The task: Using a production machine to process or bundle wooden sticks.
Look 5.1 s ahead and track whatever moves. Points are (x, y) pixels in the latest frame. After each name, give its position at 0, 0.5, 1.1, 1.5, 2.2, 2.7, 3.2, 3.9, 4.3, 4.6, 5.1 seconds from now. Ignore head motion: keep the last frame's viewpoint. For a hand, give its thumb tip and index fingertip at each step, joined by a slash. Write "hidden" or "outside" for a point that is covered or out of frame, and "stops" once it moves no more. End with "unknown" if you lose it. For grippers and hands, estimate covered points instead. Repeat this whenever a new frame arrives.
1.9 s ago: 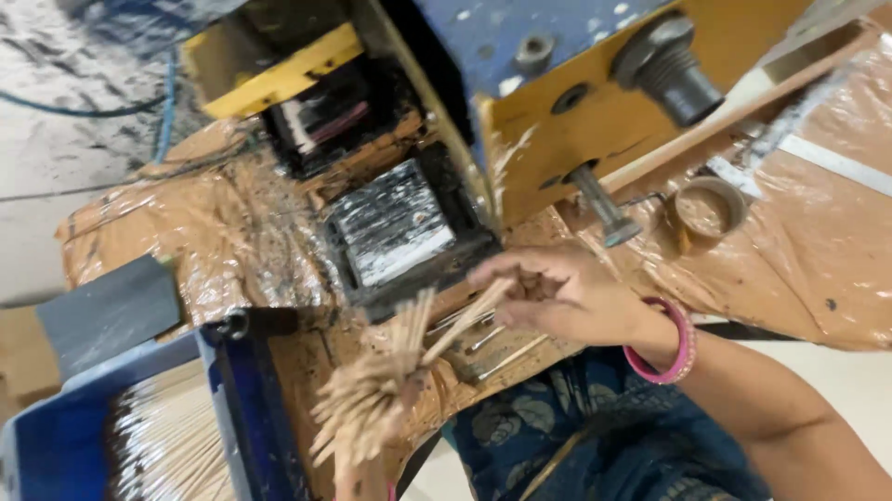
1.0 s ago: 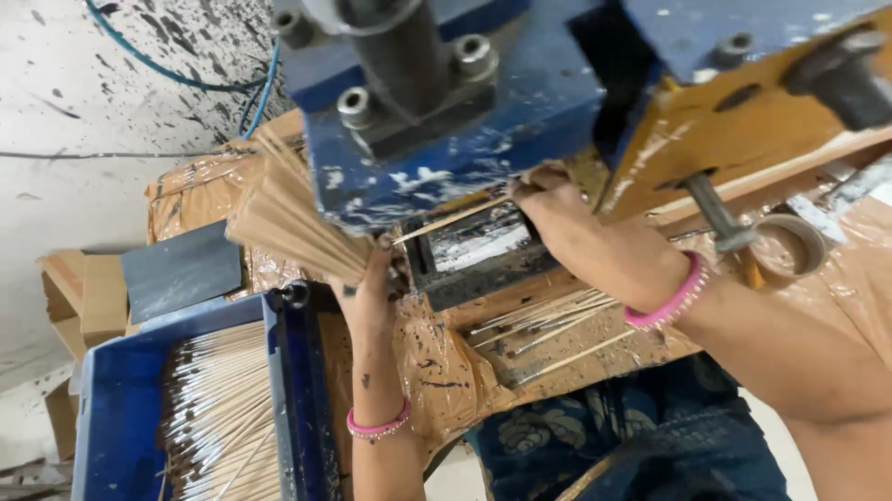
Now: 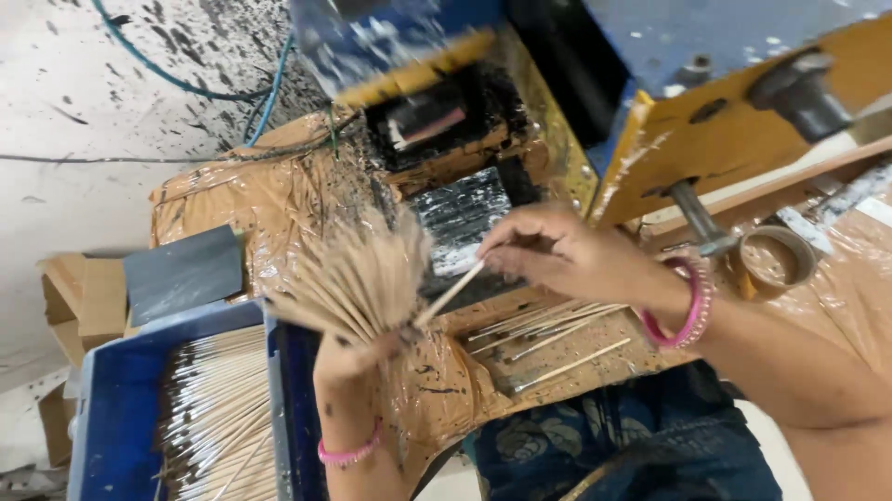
bundle of wooden brush sticks: (357, 283) (297, 217) (329, 362) (282, 271) (292, 246) (424, 353) (291, 226) (266, 329) (355, 340) (275, 245) (306, 203)
thin wooden brush stick: (452, 291) (444, 222) hidden hidden hidden hidden hidden hidden hidden hidden hidden
thin wooden brush stick: hidden hidden hidden (444, 273) (450, 218) (744, 205) stops
thin wooden brush stick: hidden hidden hidden hidden hidden (507, 315) (434, 224) hidden hidden hidden hidden
thin wooden brush stick: hidden hidden hidden hidden hidden hidden hidden hidden (484, 308) (422, 257) (454, 220)
left hand: (390, 335)/(396, 320) (380, 252)/(372, 251) (380, 365)/(379, 343) (370, 301)/(368, 288) (368, 261)/(362, 256) (442, 373)/(434, 354) (363, 250)/(357, 241) (355, 314)/(341, 299) (406, 358)/(406, 339) (353, 274)/(350, 267) (387, 237)/(378, 230)
right hand: (497, 266)/(479, 254) (543, 232)/(512, 196) (619, 275)/(620, 242) (527, 250)/(497, 250) (545, 221)/(513, 198) (548, 302)/(531, 279) (535, 215)/(495, 195) (653, 206)/(656, 202) (540, 272)/(526, 265) (498, 248)/(476, 246) (555, 221)/(527, 187)

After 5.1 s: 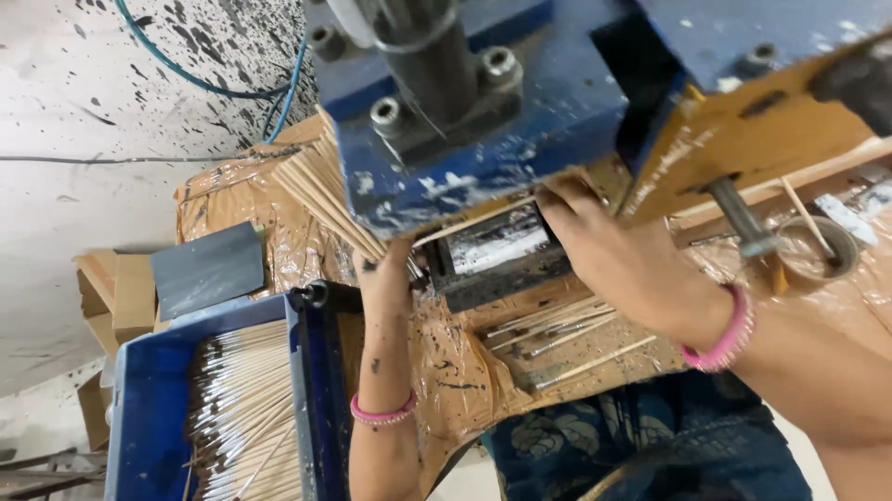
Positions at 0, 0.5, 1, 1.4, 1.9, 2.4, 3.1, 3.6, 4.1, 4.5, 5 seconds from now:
bundle of wooden brush sticks: (323, 198) (331, 351) (314, 225) (312, 209) (288, 337) (320, 280) (321, 243) (325, 373) (289, 224) (308, 221) (276, 339)
thin wooden brush stick: hidden hidden hidden hidden hidden (475, 294) (465, 226) hidden hidden hidden hidden
left hand: (405, 233)/(396, 226) (405, 348)/(396, 335) (385, 263)/(384, 254) (400, 250)/(391, 241) (365, 329)/(354, 323) (400, 315)/(398, 298) (391, 259)/(385, 252) (397, 380)/(387, 369) (380, 267)/(373, 253) (398, 251)/(389, 246) (358, 339)/(345, 330)
right hand: (583, 223)/(555, 186) (658, 252)/(655, 221) (564, 236)/(521, 227) (566, 221)/(537, 185) (711, 212)/(711, 194) (548, 287)/(530, 271) (554, 218)/(526, 188) (632, 244)/(647, 220) (543, 242)/(511, 236) (572, 232)/(542, 192) (697, 200)/(707, 190)

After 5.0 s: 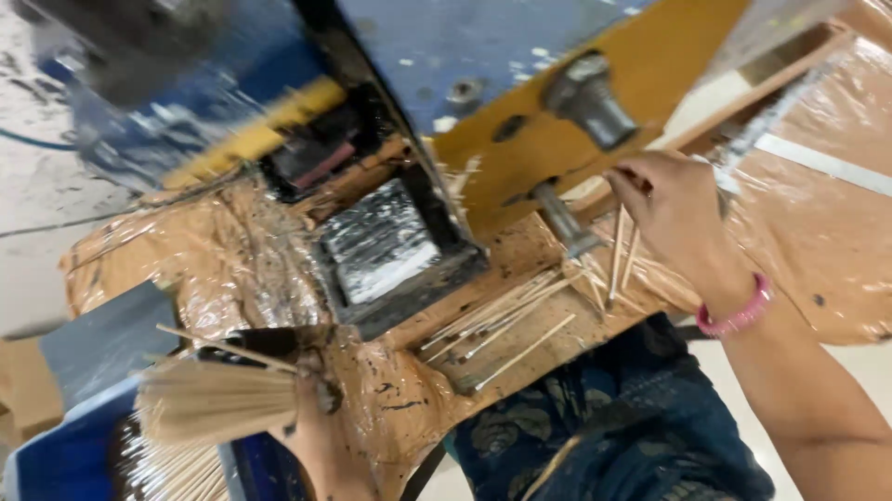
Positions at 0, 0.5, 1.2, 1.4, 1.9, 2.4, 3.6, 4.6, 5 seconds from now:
bundle of wooden brush sticks: (223, 394) (251, 316) (243, 278) (227, 375) (356, 349) (232, 251) (232, 308) (239, 383) (359, 349)
thin wooden brush stick: hidden (398, 311) (392, 245) hidden hidden hidden hidden hidden hidden
thin wooden brush stick: hidden hidden hidden hidden (445, 311) (388, 239) hidden hidden hidden
left hand: (312, 376)/(297, 369) (340, 350)/(336, 339) (331, 277)/(330, 271) (326, 354)/(323, 344) (393, 371)/(389, 348) (326, 272)/(318, 266) (323, 330)/(317, 322) (317, 360)/(301, 355) (391, 362)/(386, 341)
right hand: (603, 186)/(609, 175) (468, 279)/(448, 274) (498, 233)/(458, 212) (556, 221)/(534, 209) (471, 292)/(461, 281) (489, 225)/(447, 207) (469, 263)/(436, 264) (591, 191)/(593, 181) (489, 290)/(472, 283)

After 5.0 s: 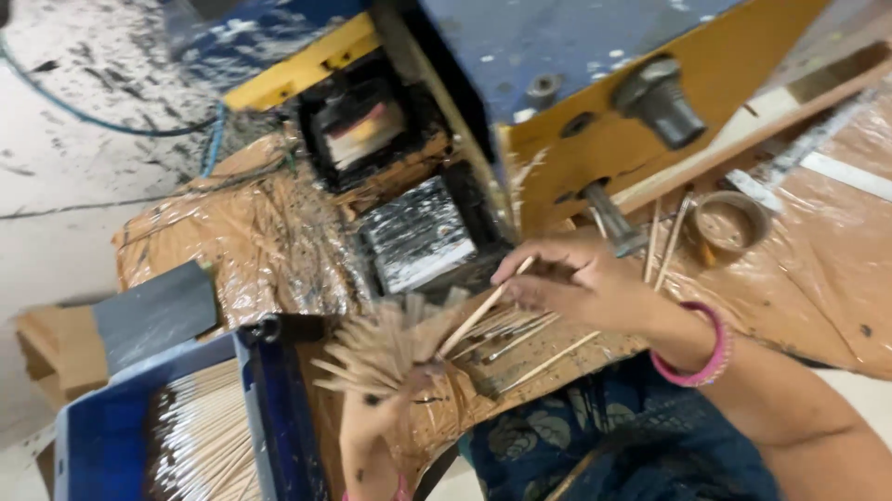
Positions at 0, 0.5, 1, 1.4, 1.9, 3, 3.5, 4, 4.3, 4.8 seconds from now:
bundle of wooden brush sticks: (379, 348) (277, 299) (242, 335) (356, 364) (274, 248) (435, 372) (280, 245) (269, 287) (291, 371) (272, 290)
thin wooden brush stick: (482, 309) (378, 246) (416, 279) hidden hidden hidden hidden hidden hidden hidden
thin wooden brush stick: hidden hidden hidden hidden hidden (481, 336) (410, 245) (393, 249) hidden hidden
left hand: (410, 362)/(405, 341) (319, 286)/(304, 278) (312, 325)/(299, 315) (373, 373)/(369, 353) (345, 267)/(342, 259) (426, 374)/(427, 358) (355, 268)/(354, 256) (344, 292)/(348, 286) (360, 368)/(351, 363) (355, 318)/(353, 311)
right hand: (516, 295)/(500, 286) (512, 249)/(443, 214) (527, 259)/(513, 244) (527, 284)/(525, 277) (502, 232)/(462, 213) (518, 325)/(500, 303) (497, 241)/(463, 209) (498, 234)/(473, 220) (645, 206)/(650, 195) (500, 274)/(474, 267)

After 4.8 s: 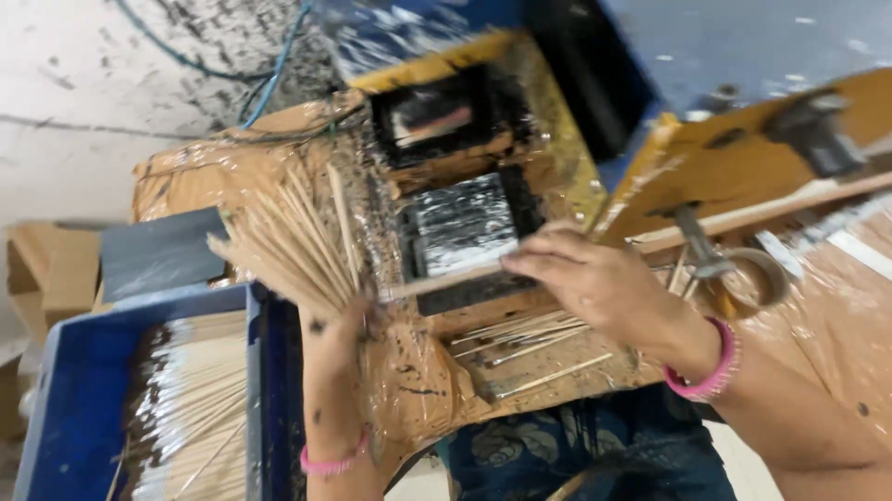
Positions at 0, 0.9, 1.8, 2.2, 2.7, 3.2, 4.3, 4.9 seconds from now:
bundle of wooden brush sticks: (295, 250) (291, 317) (300, 200) (294, 228) (378, 338) (275, 215) (433, 348) (280, 216)
thin wooden brush stick: hidden hidden hidden hidden hidden hidden (498, 325) (426, 221)
left hand: (373, 293)/(371, 286) (352, 325)/(343, 323) (372, 241)/(373, 231) (368, 258)/(360, 254) (404, 359)/(398, 352) (357, 240)/(354, 235) (411, 374)/(409, 357) (360, 241)/(363, 240)
right hand: (535, 274)/(512, 262) (661, 236)/(667, 228) (529, 241)/(508, 208) (537, 234)/(508, 208) (581, 280)/(581, 267) (513, 238)/(466, 221) (531, 310)/(521, 288) (525, 232)/(496, 201)

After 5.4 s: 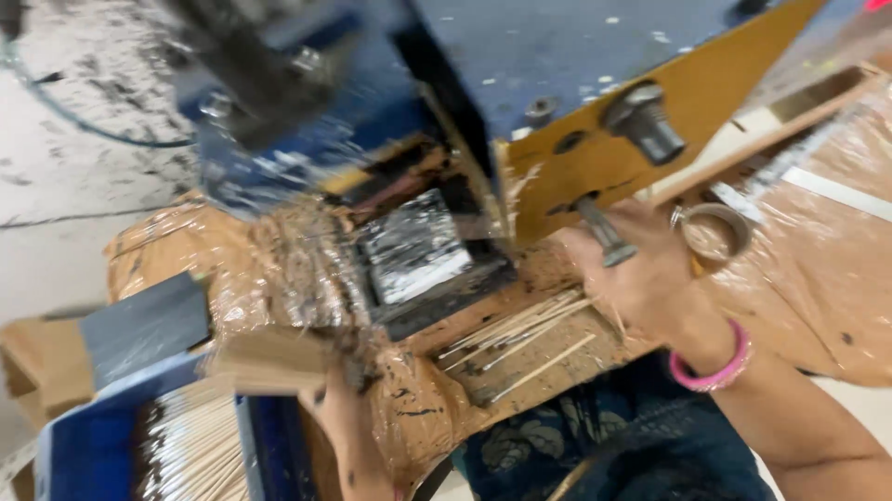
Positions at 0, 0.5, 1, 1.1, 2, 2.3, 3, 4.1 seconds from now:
bundle of wooden brush sticks: (276, 362) (393, 354) (279, 270) (279, 273) (391, 372) (259, 270) (276, 331) (283, 240)
thin wooden brush stick: hidden (482, 324) (409, 260) hidden hidden hidden hidden hidden
thin wooden brush stick: hidden hidden hidden hidden (467, 337) (392, 278) (421, 267) hidden
left hand: (332, 351)/(322, 352) (426, 377)/(416, 349) (353, 286)/(354, 286) (351, 287)/(355, 290) (410, 400)/(399, 386) (338, 295)/(340, 293) (343, 335)/(351, 341) (350, 268)/(354, 276)
right hand: (579, 247)/(563, 230) (502, 322)/(488, 307) (507, 259)/(474, 238) (505, 263)/(481, 242) (492, 326)/(477, 316) (488, 250)/(442, 253) (531, 251)/(507, 236) (497, 247)/(470, 220)

